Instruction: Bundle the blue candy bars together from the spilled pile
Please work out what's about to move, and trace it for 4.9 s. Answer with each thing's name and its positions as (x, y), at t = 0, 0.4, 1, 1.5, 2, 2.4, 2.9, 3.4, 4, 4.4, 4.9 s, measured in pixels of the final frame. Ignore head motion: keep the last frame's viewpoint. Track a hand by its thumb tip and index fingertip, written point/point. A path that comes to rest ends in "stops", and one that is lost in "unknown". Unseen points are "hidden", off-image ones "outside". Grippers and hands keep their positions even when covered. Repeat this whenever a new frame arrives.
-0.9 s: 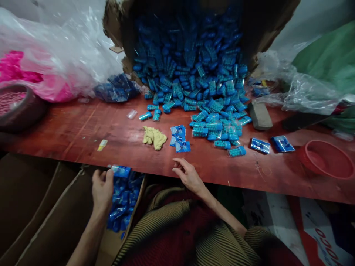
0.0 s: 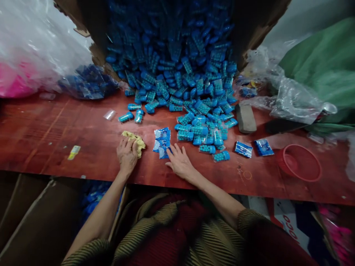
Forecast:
blue label sleeve: (165, 153) (158, 155) (160, 153) (160, 153) (162, 160) (160, 160) (156, 166) (158, 168) (160, 169) (157, 167) (155, 167)
blue candy bottle: (185, 136) (185, 136) (185, 136) (184, 142) (183, 149) stops
right hand: (165, 163)/(165, 150) (159, 159)/(161, 148) (137, 154)/(135, 147) (174, 131)/(170, 129) (181, 162)/(175, 157) (165, 161)/(164, 160) (163, 168)/(161, 162) (163, 166)/(163, 172) (164, 165)/(166, 170) (162, 164)/(163, 170) (167, 161)/(167, 167)

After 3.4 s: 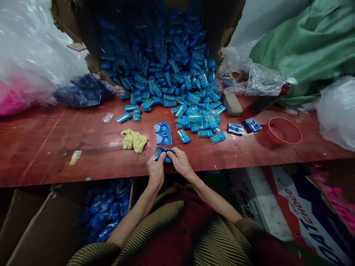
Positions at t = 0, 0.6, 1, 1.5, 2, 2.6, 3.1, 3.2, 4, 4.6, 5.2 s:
blue label sleeve: (163, 154) (165, 154) (162, 153) (160, 152) (167, 154) (166, 155) (169, 155) (171, 156) (164, 152) (164, 158) (162, 159)
blue candy bottle: (184, 136) (184, 136) (184, 136) (184, 136) (184, 136) (184, 136) (184, 136) (184, 136) (182, 138) (178, 156) (176, 158)
right hand: (167, 152)/(168, 158) (168, 150)/(170, 155) (166, 149)/(168, 155) (171, 144)/(171, 151) (170, 147)/(170, 143) (167, 145)/(167, 141) (170, 156)/(169, 144) (170, 155)/(168, 145) (182, 143)/(178, 136) (180, 158)/(174, 153) (177, 162)/(171, 154)

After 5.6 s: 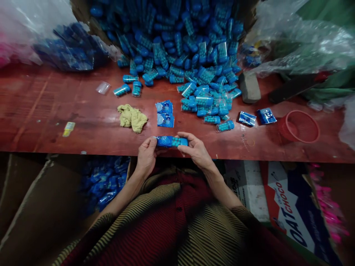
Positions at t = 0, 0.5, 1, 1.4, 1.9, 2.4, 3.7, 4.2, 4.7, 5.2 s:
blue label sleeve: (165, 141) (165, 140) (165, 137) (167, 140) (169, 143) (170, 143) (173, 145) (169, 152) (84, 170) hidden
blue candy bottle: (177, 142) (172, 144) (168, 142) (170, 145) (171, 146) (172, 145) (173, 145) (169, 152) (84, 170) hidden
left hand: (158, 137)/(159, 141) (165, 138)/(164, 138) (167, 136)/(169, 137) (169, 139)/(174, 137) (173, 143)/(176, 139) (173, 143)/(177, 139) (178, 144)/(181, 142) (174, 152)/(175, 147) (90, 171)/(92, 169) (142, 119)/(134, 109)
right hand: (176, 147)/(175, 135) (174, 149)/(171, 138) (170, 153)/(173, 133) (171, 158)/(173, 126) (175, 160)/(174, 123) (177, 160)/(172, 124) (180, 151)/(171, 131) (165, 146)/(161, 135) (166, 125)/(166, 117) (163, 132)/(165, 120)

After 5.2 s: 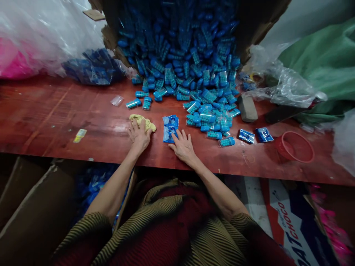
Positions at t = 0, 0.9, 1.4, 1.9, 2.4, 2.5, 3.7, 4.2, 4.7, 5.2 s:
blue label sleeve: (170, 135) (169, 132) (171, 132) (172, 131) (172, 131) (171, 132) (168, 136) (173, 136) (182, 139) (182, 141)
left hand: (150, 130)/(143, 121) (160, 139)/(160, 136) (158, 138)/(160, 138) (145, 129)/(141, 122) (148, 130)/(145, 122) (148, 131)/(144, 123) (171, 135)/(167, 137) (175, 133)/(173, 136) (180, 136)/(176, 139) (181, 134)/(178, 139)
right hand: (169, 143)/(171, 132) (173, 133)/(172, 130) (172, 132)/(173, 129) (154, 131)/(150, 124) (158, 148)/(155, 138) (172, 136)/(170, 131) (172, 134)/(176, 141) (177, 134)/(178, 142) (184, 132)/(185, 134) (184, 132)/(185, 130)

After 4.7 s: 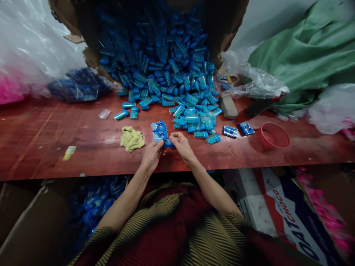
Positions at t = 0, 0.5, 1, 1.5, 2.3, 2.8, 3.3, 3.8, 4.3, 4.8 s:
blue candy bottle: hidden hidden hidden (180, 124) (178, 125) (177, 130) (178, 144) (176, 145) (172, 146) (168, 148)
left hand: (166, 141)/(164, 144) (167, 139)/(165, 144) (165, 140)/(164, 145) (162, 141)/(163, 145) (158, 142)/(160, 147) (155, 144)/(159, 146) (158, 142)/(161, 147) (159, 142)/(160, 146) (162, 141)/(162, 144) (166, 144)/(165, 143)
right hand: (169, 137)/(171, 138) (170, 137)/(172, 134) (172, 135)/(171, 134) (171, 144)/(171, 136) (176, 124)/(175, 123) (178, 133)/(175, 129) (179, 149)/(174, 145) (178, 150)/(174, 147) (176, 153)/(170, 147) (173, 154)/(174, 140)

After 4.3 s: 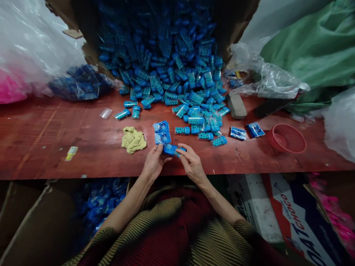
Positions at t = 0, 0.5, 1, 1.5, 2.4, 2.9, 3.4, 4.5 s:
blue label sleeve: (170, 150) (172, 153) (172, 150) (174, 150) (167, 152) (77, 192) hidden hidden
blue candy bottle: (175, 151) (170, 152) (173, 152) (175, 150) (167, 152) (77, 192) hidden hidden
left hand: (165, 144)/(165, 147) (168, 147)/(167, 146) (172, 149)/(174, 143) (174, 149)/(176, 144) (166, 150)/(170, 148) (59, 204)/(81, 182) (133, 151)/(121, 141) (163, 138)/(160, 140)
right hand: (179, 157)/(172, 151) (176, 159)/(177, 143) (174, 165)/(174, 136) (176, 162)/(175, 135) (175, 156)/(172, 142) (151, 149)/(148, 144) (132, 141)/(132, 142) (164, 139)/(162, 137)

